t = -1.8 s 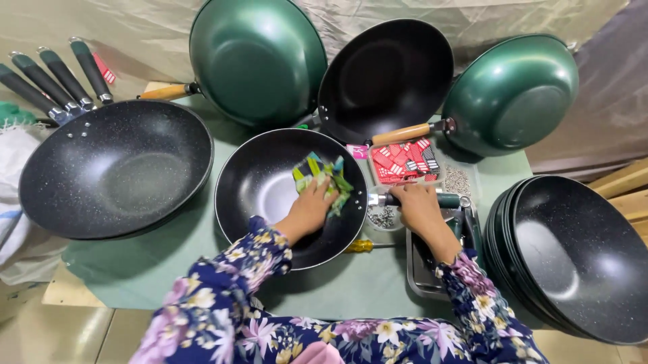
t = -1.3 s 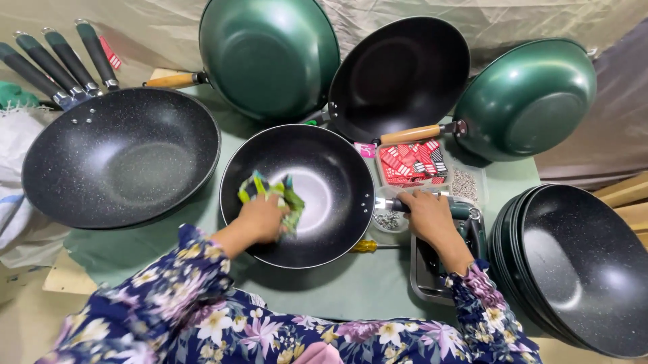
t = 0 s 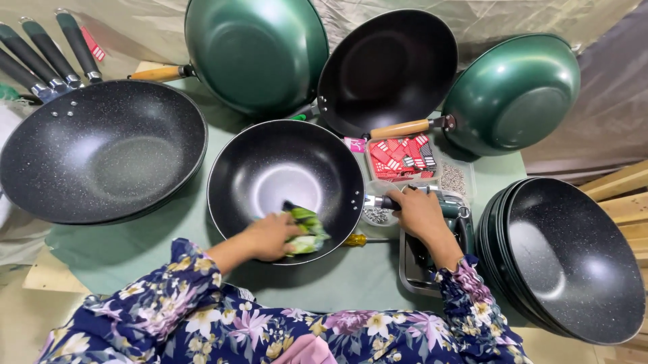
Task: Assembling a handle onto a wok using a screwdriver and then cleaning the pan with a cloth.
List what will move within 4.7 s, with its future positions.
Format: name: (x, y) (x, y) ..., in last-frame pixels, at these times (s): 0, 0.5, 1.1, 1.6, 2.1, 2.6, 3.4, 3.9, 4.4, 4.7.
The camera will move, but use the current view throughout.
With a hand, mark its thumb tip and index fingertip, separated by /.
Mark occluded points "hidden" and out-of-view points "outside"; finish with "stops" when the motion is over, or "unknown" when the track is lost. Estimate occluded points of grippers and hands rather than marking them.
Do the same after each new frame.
green patterned cloth: (303, 230) (351, 161) (279, 128) (225, 160) (236, 224) (332, 199) (320, 215) (271, 152) (317, 219) (343, 166)
left hand: (294, 249)/(302, 234) (356, 176)/(370, 165) (291, 126)/(297, 120) (230, 171)/(225, 155) (253, 241)/(245, 240) (334, 225)/(341, 205) (320, 237)/(326, 222) (281, 158)/(279, 159) (310, 235)/(325, 218) (350, 181)/(360, 173)

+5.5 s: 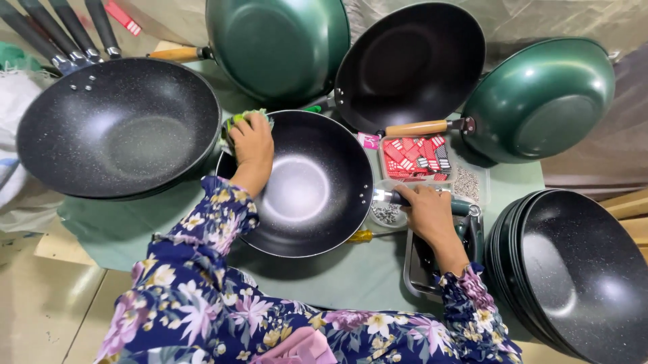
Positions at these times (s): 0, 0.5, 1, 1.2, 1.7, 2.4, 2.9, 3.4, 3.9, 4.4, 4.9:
green patterned cloth: (244, 127) (216, 174) (336, 200) (326, 169) (287, 222) (363, 163) (322, 131) (267, 161) (344, 226) (367, 205) (368, 203)
left hand: (258, 123)/(255, 118) (244, 193)/(239, 191) (341, 217)/(347, 205) (337, 192)/(339, 173) (299, 240)/(296, 224) (375, 173)/(375, 163) (316, 116)/(316, 116) (263, 144)/(262, 151) (346, 231)/(326, 227) (357, 208)/(360, 197) (361, 209)/(360, 199)

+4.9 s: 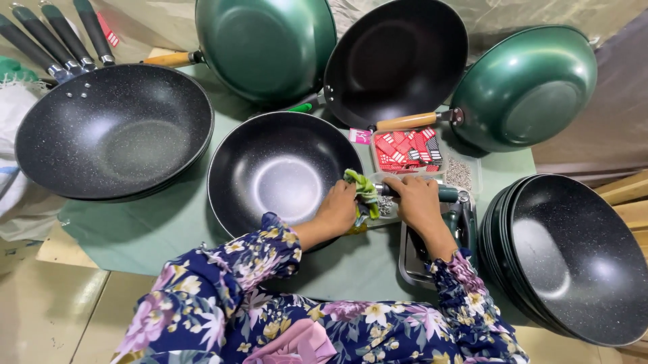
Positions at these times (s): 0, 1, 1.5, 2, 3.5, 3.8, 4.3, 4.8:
green patterned cloth: (361, 194) (366, 191) (370, 192) (406, 185) (465, 191) (466, 191) (396, 189) (385, 195)
left hand: (354, 200)/(354, 191) (365, 192)/(369, 183) (361, 193)/(367, 191) (412, 186)/(416, 180) (478, 194)/(478, 184) (467, 198)/(468, 184) (397, 188)/(404, 174) (373, 195)/(384, 182)
right hand: (395, 201)/(385, 181) (398, 202)/(400, 184) (438, 208)/(450, 187) (475, 191)/(469, 190) (515, 189)/(483, 191) (515, 190)/(487, 187) (471, 185)/(466, 194) (474, 187)/(474, 193)

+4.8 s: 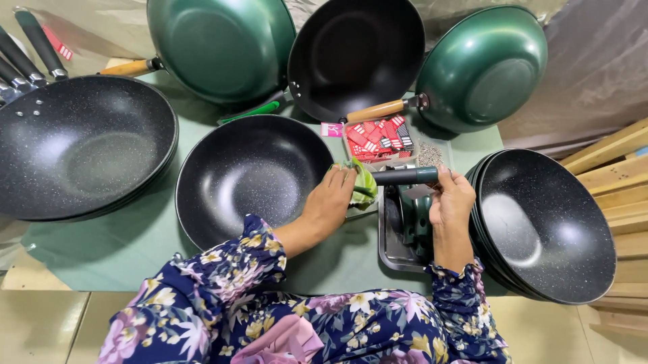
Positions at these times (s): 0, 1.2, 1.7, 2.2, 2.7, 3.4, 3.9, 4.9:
green patterned cloth: (356, 183) (346, 218) (354, 181) (363, 183) (379, 174) (448, 168) (369, 179) (345, 161)
left hand: (344, 184)/(353, 170) (344, 230)/(343, 210) (348, 194)/(352, 166) (353, 181)/(354, 183) (385, 175)/(391, 163) (450, 176)/(449, 161) (363, 181)/(374, 169) (325, 164)/(342, 147)
right hand: (442, 167)/(444, 173) (446, 162)/(455, 170) (447, 163)/(456, 171) (447, 164)/(456, 174) (453, 162)/(457, 170) (489, 166)/(460, 162) (437, 168)/(448, 170) (441, 166)/(451, 168)

